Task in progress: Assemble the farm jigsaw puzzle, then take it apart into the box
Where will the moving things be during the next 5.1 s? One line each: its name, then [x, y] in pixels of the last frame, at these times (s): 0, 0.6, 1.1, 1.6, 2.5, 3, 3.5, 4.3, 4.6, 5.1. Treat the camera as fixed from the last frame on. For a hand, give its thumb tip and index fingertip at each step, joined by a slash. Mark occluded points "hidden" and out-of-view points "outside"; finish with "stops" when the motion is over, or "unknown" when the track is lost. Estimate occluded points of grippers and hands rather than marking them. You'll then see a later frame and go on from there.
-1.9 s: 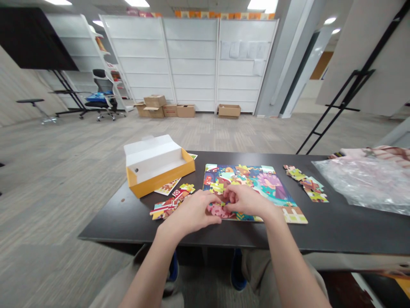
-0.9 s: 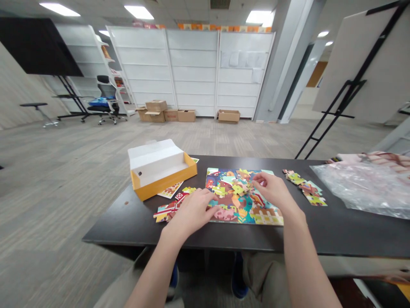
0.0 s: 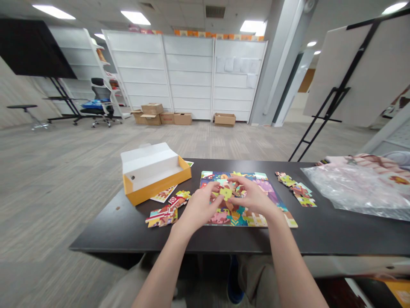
yellow-green and pink puzzle piece: [225, 193] [186, 186] [183, 196] hidden hidden [178, 200] stops
turquoise and yellow puzzle piece: hidden hidden [210, 193] [206, 181] [186, 191] stops
left hand: [222, 196]/[223, 188] [183, 188]/[186, 183] [182, 191]/[182, 190] [208, 188]/[206, 177] [183, 192]/[184, 187] [232, 231]/[236, 212] [232, 226]/[235, 223] [232, 226]/[234, 221] [231, 225]/[232, 222] [230, 226]/[229, 223]
right hand: [230, 199]/[227, 182] [233, 194]/[234, 189] [233, 193]/[234, 181] [238, 181]/[237, 178] [242, 198]/[239, 191] [245, 219]/[236, 209] [249, 211]/[242, 203] [255, 192]/[253, 194] [254, 193]/[255, 192] [251, 203]/[251, 192]

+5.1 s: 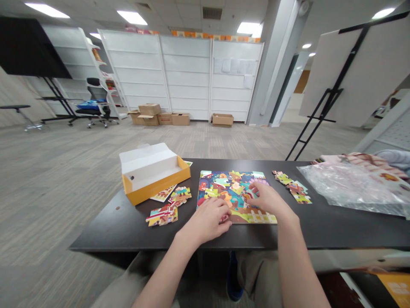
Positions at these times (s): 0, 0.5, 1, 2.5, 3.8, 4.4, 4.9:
red-and-white roof puzzle piece: [248, 197] [240, 189] [215, 169] [215, 171] [209, 175] stops
left hand: [229, 223]/[229, 221] [229, 220]/[230, 215] [230, 214]/[224, 208] [234, 217]/[227, 209] stops
right hand: [249, 201]/[249, 190] [244, 185]/[244, 181] [217, 168]/[220, 165] [218, 172]/[219, 170] [213, 177]/[214, 173] stops

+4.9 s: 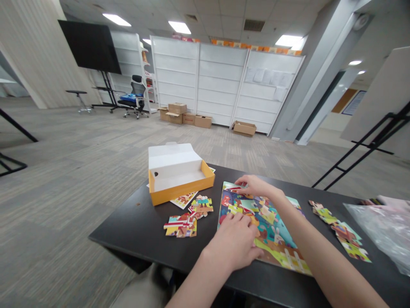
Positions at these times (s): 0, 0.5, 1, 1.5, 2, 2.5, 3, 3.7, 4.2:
yellow-green and brown puzzle piece: [264, 196] [264, 196] [264, 196] [266, 192] [263, 205] [250, 208] [241, 215] [240, 217] [242, 221]
left hand: [265, 253]/[255, 237] [265, 253]/[255, 236] [264, 254]/[256, 237] [265, 255]/[256, 239] [253, 214]/[249, 197] [251, 210]/[249, 202] [236, 214]/[234, 205] [235, 223]/[239, 216] [231, 216]/[235, 212]
right hand: [237, 191]/[235, 188] [238, 191]/[237, 187] [259, 179]/[258, 176] [265, 195]/[265, 189] [263, 199]/[261, 198] [261, 217]/[252, 210] [245, 207]/[245, 210] [244, 212]/[243, 216] [243, 222]/[240, 218]

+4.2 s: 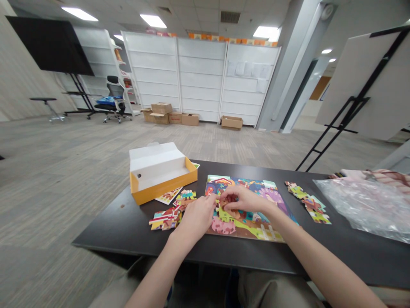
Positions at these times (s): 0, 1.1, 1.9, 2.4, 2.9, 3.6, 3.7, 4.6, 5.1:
yellow-green and brown puzzle piece: [222, 207] [221, 201] [220, 199] [215, 200] [215, 201] hidden hidden hidden hidden
left hand: [213, 204]/[217, 201] [227, 224]/[226, 221] [227, 225]/[225, 226] [229, 224]/[227, 222] [227, 224]/[226, 221] [234, 231]/[227, 224] [234, 240]/[227, 226] stops
right hand: [224, 208]/[221, 205] [227, 197]/[220, 199] [233, 195]/[219, 197] [219, 203]/[216, 204] [217, 203]/[211, 204] [218, 199]/[214, 193] [225, 188]/[221, 184] [234, 199]/[232, 187] [235, 197]/[235, 185]

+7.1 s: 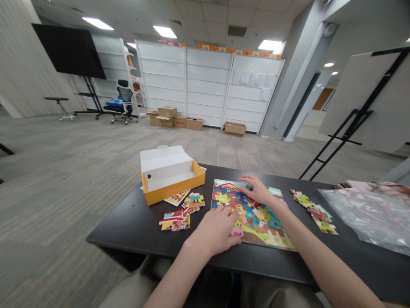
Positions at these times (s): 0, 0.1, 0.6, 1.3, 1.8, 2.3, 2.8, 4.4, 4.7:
red barn puzzle piece: [250, 201] [251, 201] [255, 200] [260, 198] [276, 189] [256, 201] [219, 184] [227, 189] [228, 189]
lime-green patterned puzzle piece: [223, 198] [223, 198] [223, 198] [223, 198] [223, 198] [223, 198] [223, 198] [241, 200] [240, 199]
left hand: [240, 241]/[235, 225] [240, 241]/[235, 226] [241, 241]/[237, 224] [239, 241]/[235, 228] [239, 218]/[236, 213] [234, 201]/[234, 197] [210, 194]/[211, 184] [217, 194]/[220, 186] [217, 193]/[220, 186]
right hand: [241, 187]/[238, 182] [241, 189]/[237, 184] [241, 188]/[236, 186] [251, 205]/[253, 200] [251, 197]/[254, 196] [241, 202]/[243, 209] [235, 203]/[228, 202] [245, 205]/[250, 208] [244, 204]/[249, 208]

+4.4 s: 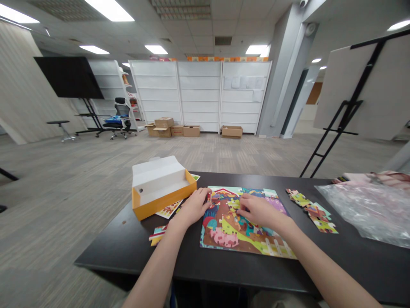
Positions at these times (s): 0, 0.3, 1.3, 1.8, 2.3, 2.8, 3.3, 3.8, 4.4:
red barn puzzle piece: [210, 198] [210, 198] [212, 198] [213, 198] [214, 198] [215, 197] [215, 195] [214, 192] [184, 197]

